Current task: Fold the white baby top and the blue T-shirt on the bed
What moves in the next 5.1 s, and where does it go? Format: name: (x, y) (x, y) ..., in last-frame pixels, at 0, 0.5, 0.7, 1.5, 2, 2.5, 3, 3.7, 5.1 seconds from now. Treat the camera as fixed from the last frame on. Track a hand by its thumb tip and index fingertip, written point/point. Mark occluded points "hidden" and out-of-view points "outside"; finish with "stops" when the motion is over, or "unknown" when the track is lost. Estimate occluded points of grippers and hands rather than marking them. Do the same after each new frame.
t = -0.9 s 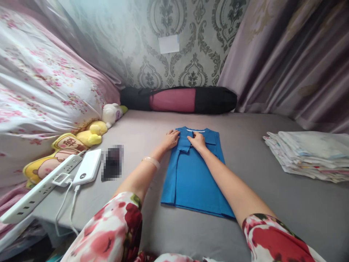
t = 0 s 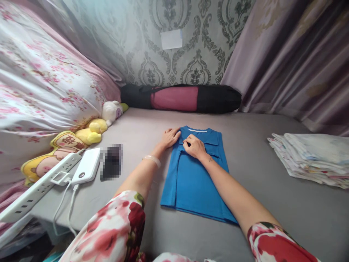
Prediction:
left hand: (179, 133)/(180, 129) (170, 128)/(172, 124) (171, 129)/(172, 125) (174, 130)/(177, 127) (178, 132)/(180, 130) (179, 133)/(181, 131) (192, 143)/(187, 135) (183, 157)/(181, 147) (187, 200)/(183, 176)
right hand: (185, 142)/(183, 143) (173, 138)/(176, 131) (173, 139)/(177, 132) (174, 135)/(178, 129) (183, 132)/(186, 127) (194, 130)/(195, 126) (203, 139)/(208, 133) (213, 158)/(215, 147) (209, 201)/(211, 178)

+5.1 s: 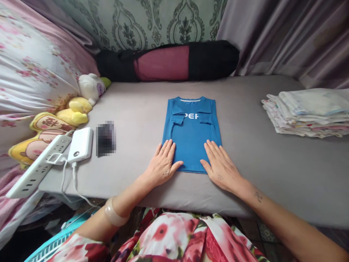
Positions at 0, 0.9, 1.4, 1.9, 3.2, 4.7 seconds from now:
blue T-shirt: (192, 135) (191, 134) (192, 134) (192, 130) stops
left hand: (182, 163)/(178, 144) (172, 168)/(172, 168) (162, 164)/(170, 156) (166, 152)/(167, 150) (185, 169)/(189, 151) (164, 145)/(161, 147)
right hand: (202, 161)/(204, 142) (215, 172)/(212, 170) (226, 171)/(213, 156) (222, 158)/(216, 152) (195, 167)/(191, 152) (219, 148)/(220, 147)

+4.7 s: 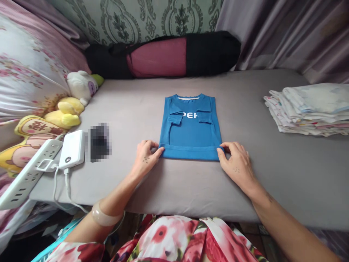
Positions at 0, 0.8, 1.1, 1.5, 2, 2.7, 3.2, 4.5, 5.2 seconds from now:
blue T-shirt: (191, 128) (191, 127) (192, 128) (191, 128) (192, 128) (191, 126) (193, 139) (193, 117) (192, 117)
left hand: (162, 148)/(159, 149) (177, 165)/(184, 154) (177, 165)/(184, 155) (172, 160)/(177, 154) (172, 158)/(177, 155) (168, 152)/(173, 148) (159, 160)/(171, 159) (168, 106)/(170, 105) (167, 103)/(165, 103)
right hand: (220, 149)/(220, 148) (203, 166)/(193, 154) (202, 167)/(193, 155) (210, 159)/(211, 140) (209, 160)/(207, 143) (226, 156)/(211, 146) (234, 169)/(219, 162) (216, 105)/(215, 104) (217, 103)/(217, 104)

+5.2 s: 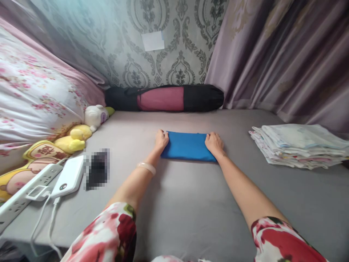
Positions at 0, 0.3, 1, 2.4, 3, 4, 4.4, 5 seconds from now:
left hand: (166, 133)/(164, 132) (180, 140)/(176, 134) (187, 147)/(183, 142) (180, 139)/(177, 133) (177, 138)/(173, 132) (180, 141)/(172, 135) (181, 142)/(172, 135) (182, 142)/(180, 139)
right hand: (209, 135)/(209, 136) (198, 137)/(200, 133) (189, 145)/(190, 138) (191, 140)/(195, 133) (195, 138)/(199, 132) (198, 140)/(203, 135) (197, 140)/(203, 135) (187, 147)/(191, 139)

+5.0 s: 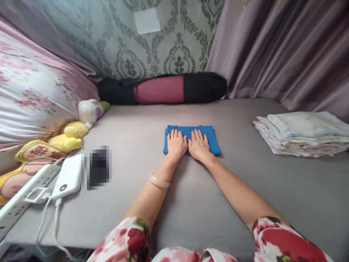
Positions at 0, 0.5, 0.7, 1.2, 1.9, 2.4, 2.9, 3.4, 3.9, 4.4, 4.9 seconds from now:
left hand: (185, 136)/(182, 133) (147, 127)/(155, 127) (143, 130)/(151, 128) (143, 133)/(149, 130) (142, 133)/(148, 130) (143, 133)/(149, 130) (145, 130)/(153, 129) (171, 128)/(175, 130) (175, 136)/(175, 131) stops
right hand: (190, 140)/(193, 132) (179, 136)/(184, 128) (180, 136)/(184, 129) (167, 133)/(170, 125) (162, 138)/(166, 129) (161, 138)/(166, 130) (163, 135)/(167, 128) (178, 133)/(182, 126) (183, 131)/(187, 125) (189, 134)/(194, 127) (200, 131)/(205, 125)

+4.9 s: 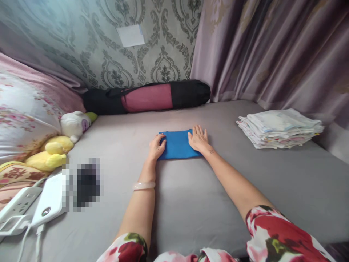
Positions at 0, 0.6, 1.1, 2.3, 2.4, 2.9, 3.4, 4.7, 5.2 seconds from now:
blue T-shirt: (182, 144) (182, 144) (182, 144) (183, 145) (183, 144) (184, 145) (182, 120) (184, 144) (183, 144)
left hand: (166, 141)/(165, 137) (166, 142)/(166, 137) (166, 140)/(167, 136) (166, 134)/(166, 132) (165, 133)/(166, 131) (163, 132)/(166, 131) (159, 113)/(162, 109) (158, 160)/(168, 157) (179, 140)/(179, 135)
right hand: (190, 134)/(194, 128) (192, 136)/(195, 129) (189, 143)/(192, 135) (193, 131)/(191, 130) (193, 130)/(192, 129) (197, 131)/(193, 129) (199, 110)/(195, 109) (205, 154)/(198, 155) (186, 138)/(184, 133)

